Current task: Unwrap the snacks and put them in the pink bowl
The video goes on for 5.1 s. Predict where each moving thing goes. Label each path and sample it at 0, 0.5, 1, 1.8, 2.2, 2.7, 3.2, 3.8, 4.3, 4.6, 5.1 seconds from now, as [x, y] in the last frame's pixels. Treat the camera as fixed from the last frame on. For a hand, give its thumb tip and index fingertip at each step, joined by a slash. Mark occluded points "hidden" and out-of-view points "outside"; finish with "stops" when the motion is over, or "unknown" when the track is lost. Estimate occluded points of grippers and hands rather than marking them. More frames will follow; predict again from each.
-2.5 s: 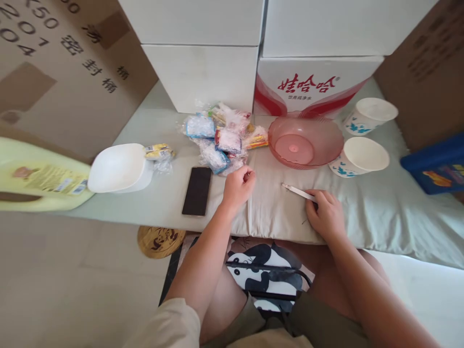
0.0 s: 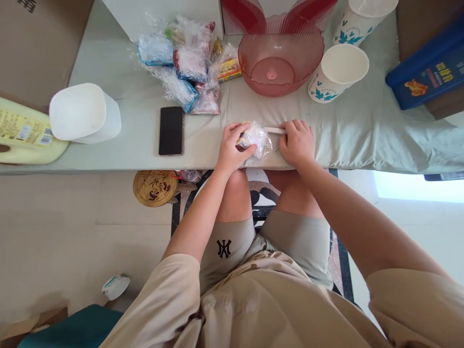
white utility knife: [276, 130] [276, 131] [272, 144] [313, 129] stops
yellow snack packets: [250, 140] [248, 141] [249, 139] [246, 140] [246, 143] [249, 140] [249, 141] [244, 143] [251, 141] [265, 144] [295, 60]
clear plastic wrap: [257, 141] [254, 142] [258, 144] [247, 140] [243, 138] [253, 139] [238, 146] [250, 148] [249, 155] [246, 157] [260, 146]
left hand: [255, 148]/[249, 127] [254, 148]/[249, 127] [255, 148]/[250, 128] [224, 131]/[230, 132] [223, 126]/[221, 127] [219, 137]/[221, 133] [203, 131]/[208, 134] [233, 145]/[230, 137] [225, 138]/[225, 147] stops
right hand: [283, 137]/[279, 131] [284, 136]/[279, 131] [282, 152]/[272, 148] [268, 151]/[264, 132] [261, 150]/[259, 132] [282, 144]/[286, 120] [258, 174]/[257, 175] [250, 150]/[243, 130] [249, 148]/[246, 130] [257, 153]/[256, 137] [271, 74]/[284, 49]

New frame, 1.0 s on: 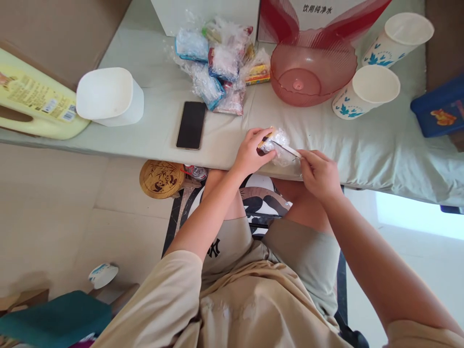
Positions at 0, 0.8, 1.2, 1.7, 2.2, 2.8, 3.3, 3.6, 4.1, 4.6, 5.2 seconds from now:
white utility knife: [291, 151] [334, 142] stops
yellow snack packets: [270, 143] [267, 143] [267, 146] [269, 144] [269, 145] [262, 147] [268, 146] [283, 150] [329, 72] [285, 85] [292, 85]
clear plastic wrap: [280, 149] [269, 143] [264, 141] [275, 144] [259, 148] [270, 151] [268, 159] [265, 160] [281, 152] [282, 151] [275, 159]
left hand: [274, 153]/[272, 132] [247, 131]/[251, 134] [248, 126]/[245, 127] [241, 136]/[243, 133] [225, 128]/[229, 133] [252, 146]/[250, 138] [245, 138]/[243, 148] stops
right hand: [304, 160]/[293, 155] [288, 158]/[287, 138] [281, 155]/[281, 138] [302, 153]/[311, 129] [275, 178]/[272, 180] [270, 154]/[265, 133] [267, 152]/[267, 134] [276, 158]/[277, 142] [306, 82]/[323, 60] [284, 71]/[291, 75] [293, 186]/[288, 168]

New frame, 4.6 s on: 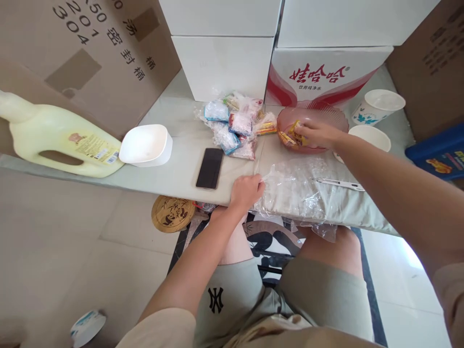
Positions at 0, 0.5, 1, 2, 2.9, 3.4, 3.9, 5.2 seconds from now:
clear plastic wrap: [296, 191] [289, 198] [282, 185] [291, 197] [292, 181] [287, 184] [283, 185] [312, 202]
right hand: [293, 129]/[299, 130] [310, 227]/[303, 208] [315, 226]/[305, 208] [310, 218]/[306, 214] [321, 190]/[320, 188] [327, 189]/[328, 185] [320, 194]/[326, 181] unknown

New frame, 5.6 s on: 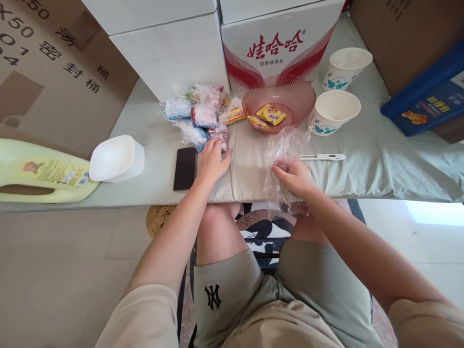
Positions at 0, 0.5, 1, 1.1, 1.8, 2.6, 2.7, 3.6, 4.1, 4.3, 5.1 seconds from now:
clear plastic wrap: [284, 169] [278, 165] [271, 166] [274, 167] [271, 174] [271, 163] [272, 165] [266, 162] stops
left hand: [229, 151]/[227, 140] [271, 165]/[268, 167] [269, 161]/[267, 157] [272, 165]/[270, 156] [259, 165]/[260, 164] [265, 165]/[269, 159] [266, 163]/[269, 158] [254, 164]/[250, 152] [275, 163]/[276, 160] [272, 165]/[272, 152] [272, 166]/[268, 167]
right hand: [272, 168]/[274, 169] [269, 169]/[270, 170] [274, 169]/[270, 163] [277, 167]/[271, 161] [311, 148]/[281, 151] [279, 165]/[280, 152] [275, 168]/[274, 165] [286, 158]/[282, 146] [273, 170]/[266, 162] [272, 168]/[267, 166] [272, 168]/[274, 165]

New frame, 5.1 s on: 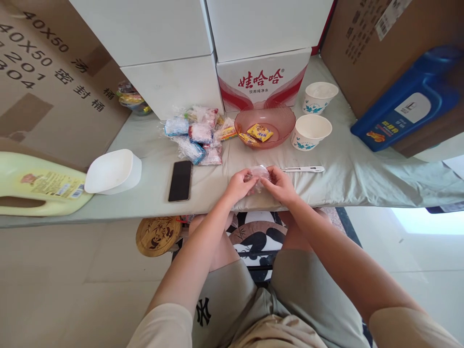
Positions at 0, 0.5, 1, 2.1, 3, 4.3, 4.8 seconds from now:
paper cup with blue leaf print: [319, 98] [319, 98] [319, 98] [319, 98] [319, 98] [308, 89] hidden
clear plastic wrap: [257, 176] [251, 177] [257, 176] [278, 175] [349, 91] hidden hidden
left hand: [261, 177]/[257, 178] [251, 164]/[253, 172] [249, 176]/[249, 172] [239, 176]/[242, 167] stops
right hand: [260, 178]/[263, 176] [259, 181]/[255, 182] [259, 181]/[258, 178] [279, 172]/[277, 172] [344, 101]/[355, 96] [313, 87]/[319, 94] [315, 120]/[312, 117]

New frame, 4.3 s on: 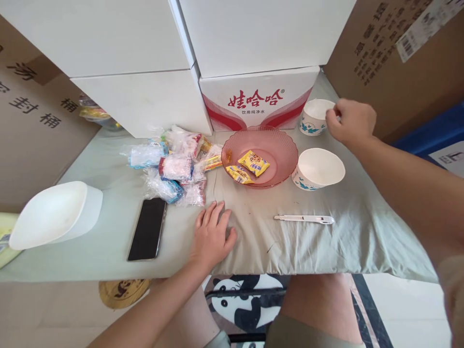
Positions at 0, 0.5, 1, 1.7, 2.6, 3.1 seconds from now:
left hand: [230, 227]/[229, 213] [231, 228]/[230, 214] [230, 229]/[230, 214] [232, 230]/[231, 216] [252, 179]/[248, 169] [195, 154]/[182, 135]
right hand: [323, 115]/[328, 123] [321, 149]/[318, 144] [361, 147]/[352, 143] [247, 238]/[240, 231] [252, 234]/[248, 236] [251, 235]/[248, 237]

